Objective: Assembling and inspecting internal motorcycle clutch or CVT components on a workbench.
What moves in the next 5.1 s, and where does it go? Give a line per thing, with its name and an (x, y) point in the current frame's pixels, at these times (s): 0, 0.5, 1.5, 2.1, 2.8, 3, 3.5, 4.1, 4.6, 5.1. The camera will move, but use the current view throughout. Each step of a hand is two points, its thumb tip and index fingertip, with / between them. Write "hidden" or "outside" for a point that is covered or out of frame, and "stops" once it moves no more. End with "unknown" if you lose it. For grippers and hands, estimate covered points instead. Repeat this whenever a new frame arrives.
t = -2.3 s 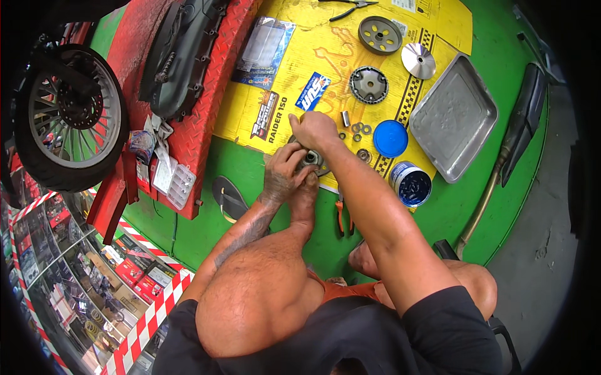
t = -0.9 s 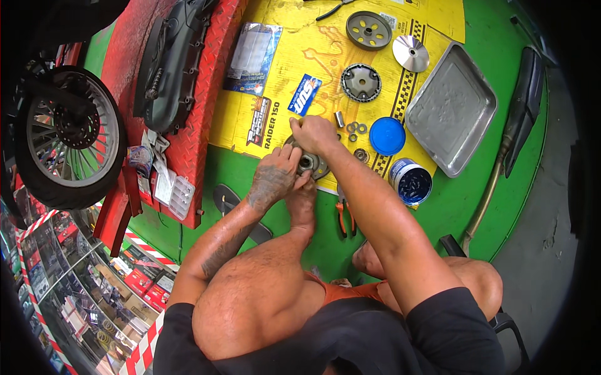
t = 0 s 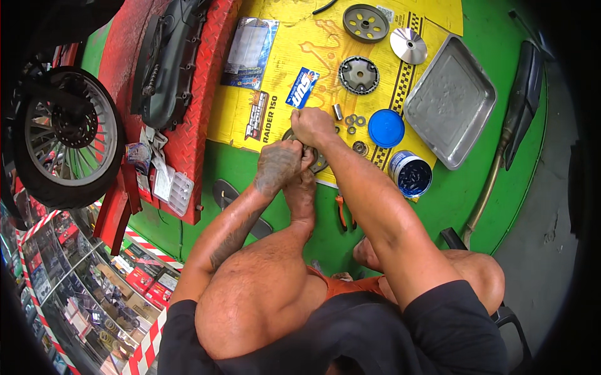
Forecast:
large thin clutch nut: (306, 155) (305, 153) (303, 155) (252, 128) (257, 120) stops
round clutch shoe assembly: (307, 152) (306, 151) (304, 152) (302, 152) (304, 157) (303, 154) (291, 170) (258, 93) (262, 98) (292, 86)
left hand: (305, 164)/(293, 155) (300, 169)/(301, 153) (305, 166)/(295, 149) (266, 131)/(256, 121) (290, 140)/(290, 128) (289, 137)/(290, 125) (303, 181)/(315, 148) (247, 90)/(266, 80) (249, 101)/(263, 98) (284, 98)/(289, 100)
right hand: (296, 116)/(305, 128) (296, 116)/(306, 127) (296, 115)/(305, 126) (297, 116)/(306, 128) (295, 112)/(307, 123) (294, 104)/(308, 117) (287, 134)/(282, 104) (472, 165)/(479, 131) (462, 192)/(462, 157) (310, 172)/(291, 147)

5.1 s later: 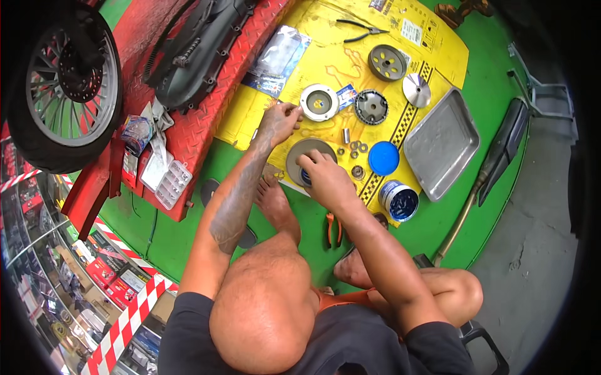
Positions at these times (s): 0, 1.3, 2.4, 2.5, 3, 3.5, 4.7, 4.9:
large thin clutch nut: (265, 127) (265, 127) (240, 145) (226, 137) (473, 317) (448, 370) outside (462, 363)
blue coil spring: (307, 174) (274, 126) (295, 132) stops
driven pulley with threaded hub: (311, 162) (314, 162) (317, 191) (328, 188) (453, 341) outside (465, 352) (464, 353)
left hand: (299, 111)/(300, 114) (277, 141)/(273, 115) (244, 135)/(250, 132) (220, 133)/(239, 133) unknown
right hand: (312, 186)/(300, 158) (329, 168)/(333, 140) (331, 193)/(328, 190) (343, 192)/(338, 185) (484, 351)/(515, 291) unknown

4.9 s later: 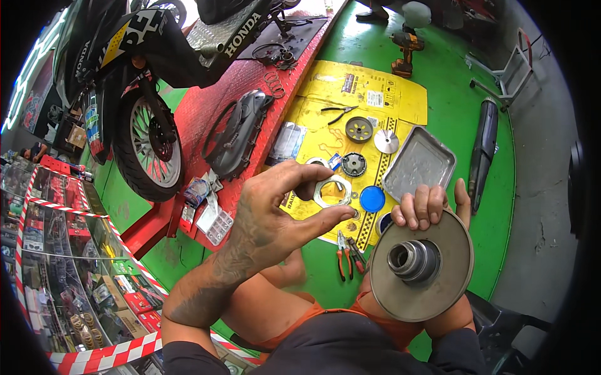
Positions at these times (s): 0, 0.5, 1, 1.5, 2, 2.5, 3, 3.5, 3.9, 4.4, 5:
large thin clutch nut: (332, 193) (333, 193) (338, 195) (372, 224) (367, 240) (364, 244) (365, 251) (368, 250) (361, 254) hidden hidden
driven pulley with threaded hub: (420, 263) (418, 264) (418, 262) (408, 253) (410, 262) (409, 262) (412, 263) (411, 265) (410, 267) (383, 272) (412, 276)
left hand: (343, 219)/(330, 179) (337, 219)/(331, 179) (338, 215)/(341, 174) (370, 242)/(379, 205) (356, 263)/(370, 220) (343, 267)/(364, 232) (350, 268)/(375, 243) (361, 270)/(368, 234) (358, 270)/(358, 247) (376, 242)/(366, 244) (411, 239)/(398, 237)
right hand: (460, 178)/(440, 225) (456, 178)/(437, 225) (452, 177)/(435, 222) (454, 177)/(429, 215) (470, 196)/(425, 232) (463, 213)/(411, 244) (468, 206)/(417, 242) (463, 207)/(414, 244) (460, 216)/(410, 249) (391, 314)/(391, 289) (485, 249)/(449, 259)

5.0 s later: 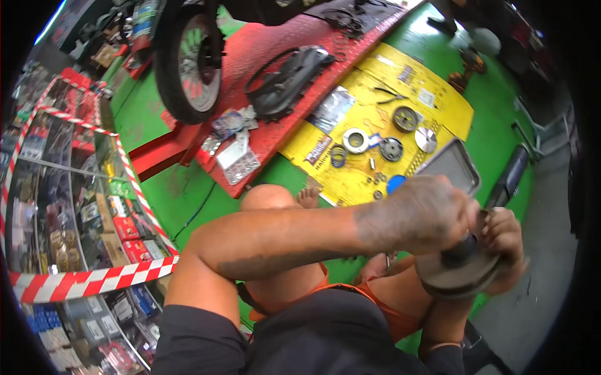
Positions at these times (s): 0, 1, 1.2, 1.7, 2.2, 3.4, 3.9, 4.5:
driven pulley with threaded hub: (458, 261) (461, 261) (448, 242) (450, 246) (472, 234) (465, 216) (467, 259) (447, 268)
large steel socket tool: hidden hidden hidden hidden hidden (405, 115) (408, 219) (378, 242)
left hand: (465, 226)/(452, 221) (459, 226)/(448, 223) (435, 218)/(421, 225) (438, 205)/(416, 212) (359, 41)/(355, 36) (397, 87)/(393, 95) (394, 202)/(392, 198) (372, 265)/(372, 252)
right hand: (523, 252)/(493, 253) (522, 222)/(489, 240) (472, 271)/(458, 263) (498, 211)/(467, 230) (499, 200)/(488, 212) (505, 185)/(484, 197) (504, 235)/(468, 247) (452, 293)/(433, 272)

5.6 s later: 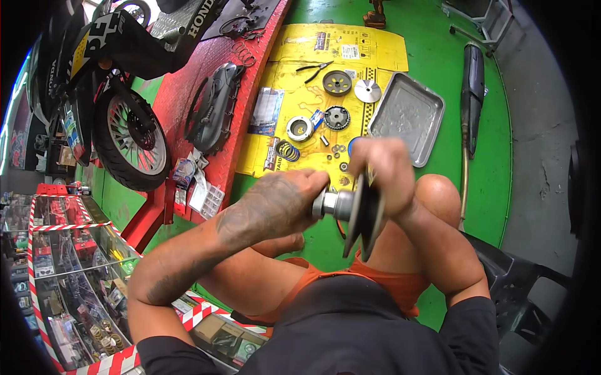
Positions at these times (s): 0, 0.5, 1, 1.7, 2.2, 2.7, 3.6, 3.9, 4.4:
driven pulley with threaded hub: (362, 211) (347, 232) (374, 212) (371, 203) (384, 207) (390, 213) (395, 208) stops
large steel socket tool: (316, 203) (313, 218) (324, 198) (326, 192) (322, 205) stops
left hand: (313, 219)/(318, 198) (307, 233)/(308, 219) (322, 182)/(322, 171) (311, 200)/(322, 181) (315, 211)/(326, 189) (310, 218)/(324, 186) (327, 236)/(324, 192) (322, 227)/(320, 184) (326, 234)/(316, 192)
right hand: (370, 161)/(367, 184) (344, 247)/(355, 237) (361, 194)/(373, 192) (369, 157)/(367, 182) (387, 126)/(376, 158) (392, 139)/(375, 170) (392, 126)/(375, 162) (399, 121)/(387, 159) (393, 121)/(382, 161)

